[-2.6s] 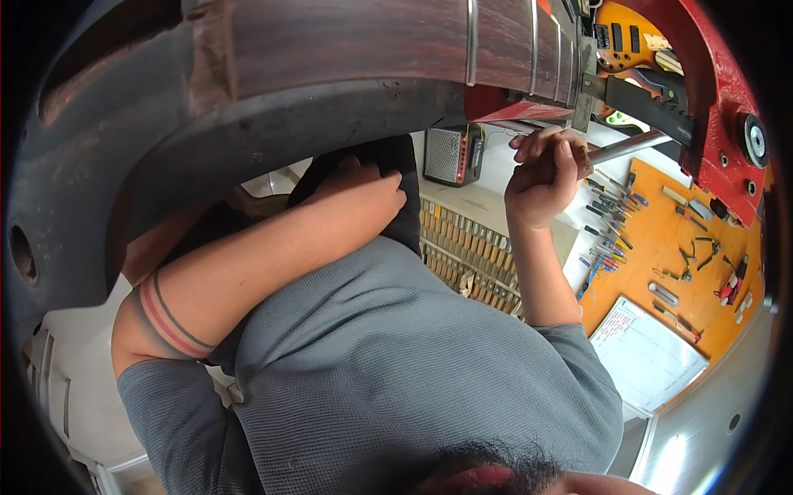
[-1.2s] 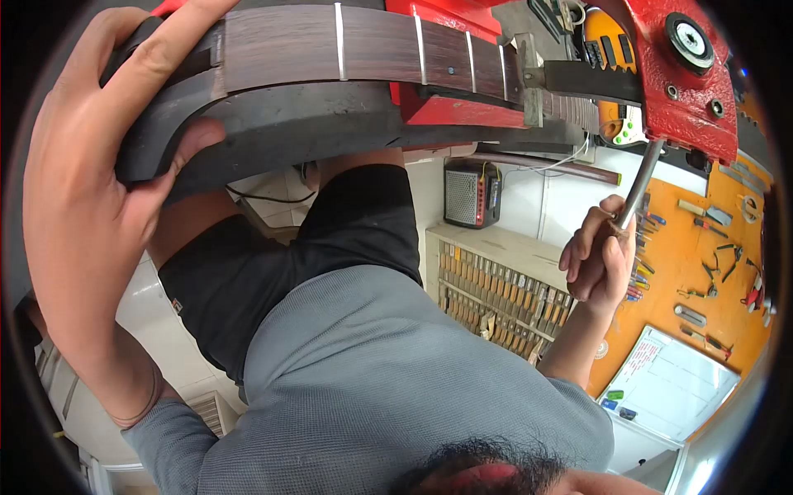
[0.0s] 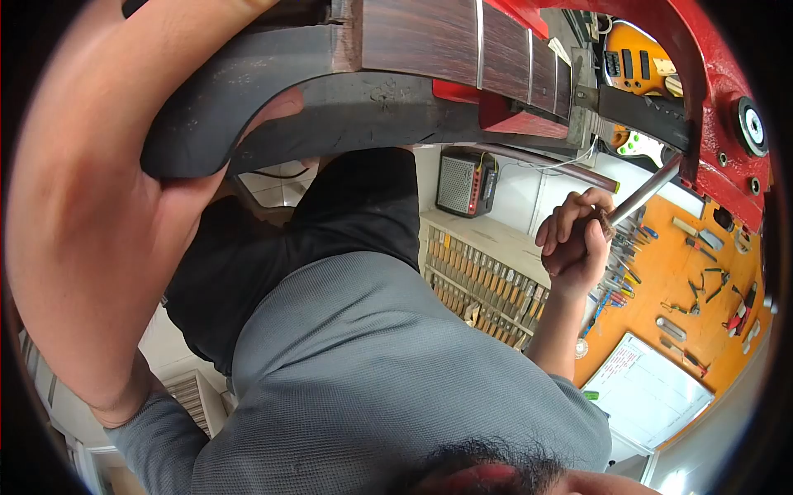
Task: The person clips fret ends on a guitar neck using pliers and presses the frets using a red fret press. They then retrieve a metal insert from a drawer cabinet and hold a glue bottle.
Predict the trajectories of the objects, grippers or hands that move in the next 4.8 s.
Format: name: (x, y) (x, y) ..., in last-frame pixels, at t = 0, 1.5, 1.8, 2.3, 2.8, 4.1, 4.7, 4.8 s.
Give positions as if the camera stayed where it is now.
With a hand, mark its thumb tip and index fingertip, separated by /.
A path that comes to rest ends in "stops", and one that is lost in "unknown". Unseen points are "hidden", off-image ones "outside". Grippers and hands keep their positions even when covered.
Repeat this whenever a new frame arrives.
Cort guitar neck: (545, 77) (524, 71) (526, 75) (540, 104) (513, 111) stops
fret press lever with wooden grip: (629, 204) (616, 192) (614, 187) (609, 193) (594, 185) (591, 184) stops
left hand: (233, 147)/(267, 64) (243, 166)/(253, 124) (243, 171)/(250, 134) (265, 214)/(266, 179) (341, 314)/(343, 261) (343, 254)/(346, 240) (344, 247)/(344, 236) (345, 246)/(345, 235)
right hand: (598, 224)/(583, 193) (583, 211)/(569, 184) (573, 202)/(562, 177) (568, 191)/(555, 176) (559, 181)/(539, 174) (556, 176)/(540, 169) stops

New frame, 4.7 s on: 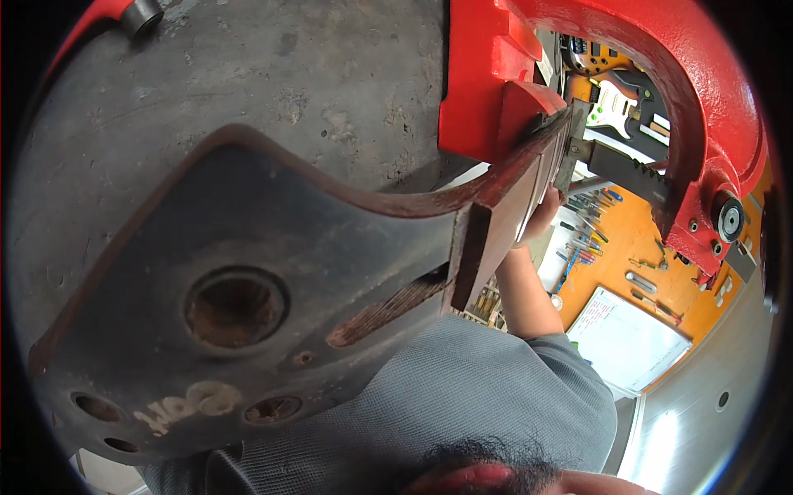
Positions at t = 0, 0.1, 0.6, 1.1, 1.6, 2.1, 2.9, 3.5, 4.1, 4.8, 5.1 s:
Cort guitar neck: (545, 161) (545, 161) (545, 161) (545, 161) (559, 191) (570, 191) (543, 170) (542, 158) (527, 143) (502, 115) (519, 136)
fret press lever with wooden grip: (580, 187) (580, 186) (596, 207) (610, 235) (619, 205) (625, 204) (609, 246) (710, 182) (668, 175) stops
left hand: (358, 269)/(356, 258) (358, 268)/(357, 257) (411, 308)/(416, 295) (378, 415)/outside unknown
right hand: (552, 179)/(534, 172) (553, 179)/(535, 172) (545, 184)/(531, 173) (542, 202)/(540, 180) (490, 223)/(522, 191) (532, 218)/(520, 181) (544, 211)/(546, 187) (728, 146)/(722, 114) (565, 169)/(608, 134) (545, 148)/(570, 127) (558, 153)/(586, 131)

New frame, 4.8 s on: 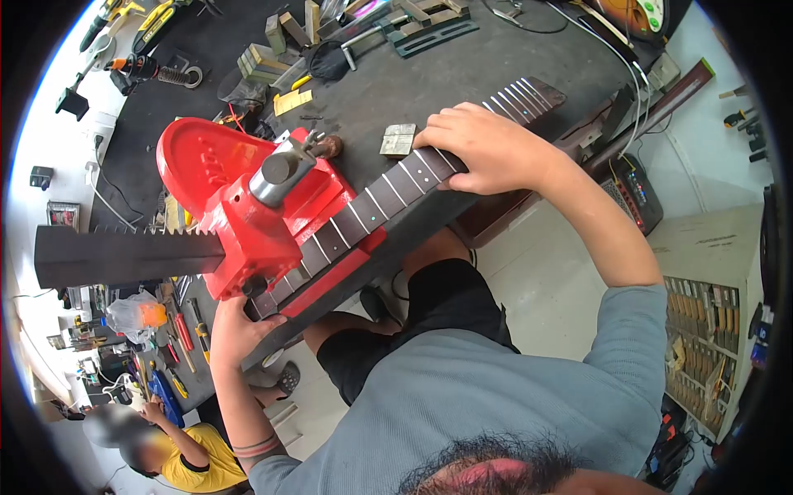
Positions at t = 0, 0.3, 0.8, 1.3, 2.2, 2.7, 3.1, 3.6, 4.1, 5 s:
Cort guitar neck: (365, 213) (350, 228) (333, 247) (331, 250) (374, 199) stops
small metal insert: (237, 222) (237, 222) (237, 222) (243, 221) (190, 281) (579, 345) (644, 371) (695, 390) (723, 400) hidden
clear drawer with pencils and cord: hidden hidden hidden hidden hidden (710, 442) (718, 399) (726, 389) (729, 395) (729, 395)
left hand: (281, 327)/(256, 289) (279, 314)/(263, 275) (294, 300)/(281, 267) (231, 233)/(232, 213) (175, 301)/(174, 281) (554, 389)/(579, 370) (558, 401)/(567, 388) (560, 385)/(562, 375) stops
right hand: (450, 180)/(426, 148) (450, 177)/(414, 143) (426, 196)/(384, 164) (423, 205)/(364, 166) (448, 305)/(426, 299) (601, 352)/(589, 341) (718, 393)/(713, 387) (738, 369)/(735, 365) (727, 406)/(736, 387) (724, 387)/(735, 373)

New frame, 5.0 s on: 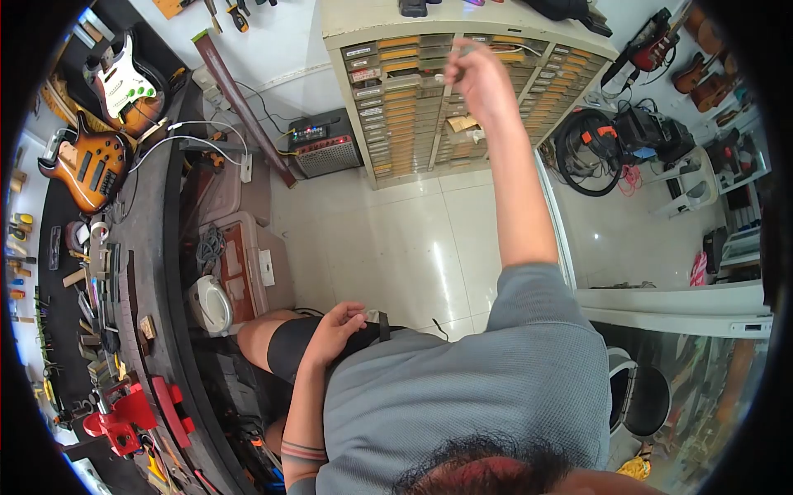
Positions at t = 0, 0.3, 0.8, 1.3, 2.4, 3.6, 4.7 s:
clear drawer with small metal tools: (511, 56) (491, 55) (502, 55) (527, 77) (523, 80) hidden hidden
left hand: (361, 316)/(364, 308) (362, 315)/(364, 307) (368, 319)/(370, 309) (371, 320)/(373, 310) (355, 324)/(359, 314) outside (278, 457)/(280, 455)
right hand: (460, 58)/(452, 37) (498, 32)/(495, 37) (507, 46)/(516, 58) (541, 114)/(544, 119) (504, 130)/(530, 114) (284, 410)/(281, 415) (257, 412)/(256, 418)

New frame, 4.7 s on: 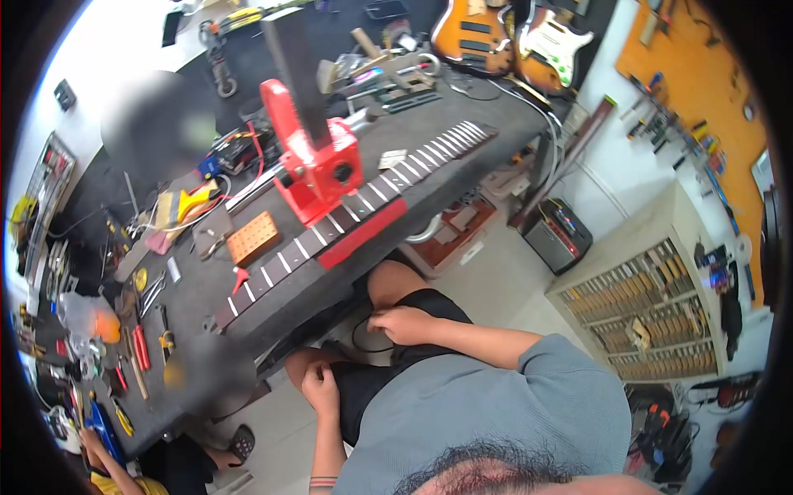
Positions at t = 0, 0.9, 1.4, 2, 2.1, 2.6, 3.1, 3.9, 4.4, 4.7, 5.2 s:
white glue bottle: hidden hidden hidden (415, 14) (413, 9) (462, 56) (415, 348) (316, 401) (319, 390) (375, 367) (381, 364)
left hand: (323, 363)/(323, 364) (428, 359)/(427, 362) (447, 314)/(436, 317) (446, 320)/(439, 320) (442, 331)/(438, 331) (421, 326)/(417, 320) (420, 376)/(406, 326) (323, 408)/(313, 396) (320, 398)/(317, 385) (385, 364)/(388, 347) (394, 361)/(394, 348)
right hand: (387, 326)/(375, 327) (462, 25)/(457, 22) (420, 30)/(416, 32) (423, 4)/(416, 2) outside (470, 31)/(463, 18) (431, 317)/(416, 260) (366, 331)/(355, 328) (341, 361)/(333, 360) (387, 335)/(385, 334) (398, 336)/(393, 332)

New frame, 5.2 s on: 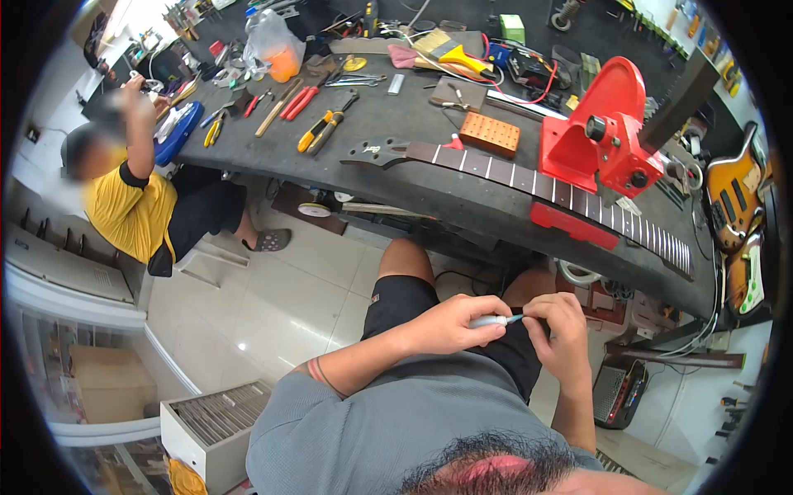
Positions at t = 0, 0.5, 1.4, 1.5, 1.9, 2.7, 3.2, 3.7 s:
small metal insert: hidden hidden (565, 335) (554, 351) (562, 371) hidden hidden hidden
white glue bottle: (489, 322) (487, 320) (476, 331) (481, 338) (480, 362) (576, 330) hidden hidden
left hand: (503, 331)/(509, 323) (497, 330)/(503, 313) (490, 344)/(493, 325) (494, 350)/(499, 333) (492, 375)/(498, 359) (581, 339)/(579, 337) (720, 383)/(707, 385) unknown
right hand: (527, 320)/(533, 314) (523, 320)/(528, 312) (537, 329)/(543, 324) (527, 342)/(533, 334) (536, 366)/(543, 360) (598, 334)/(601, 328) (723, 377)/(729, 371) unknown

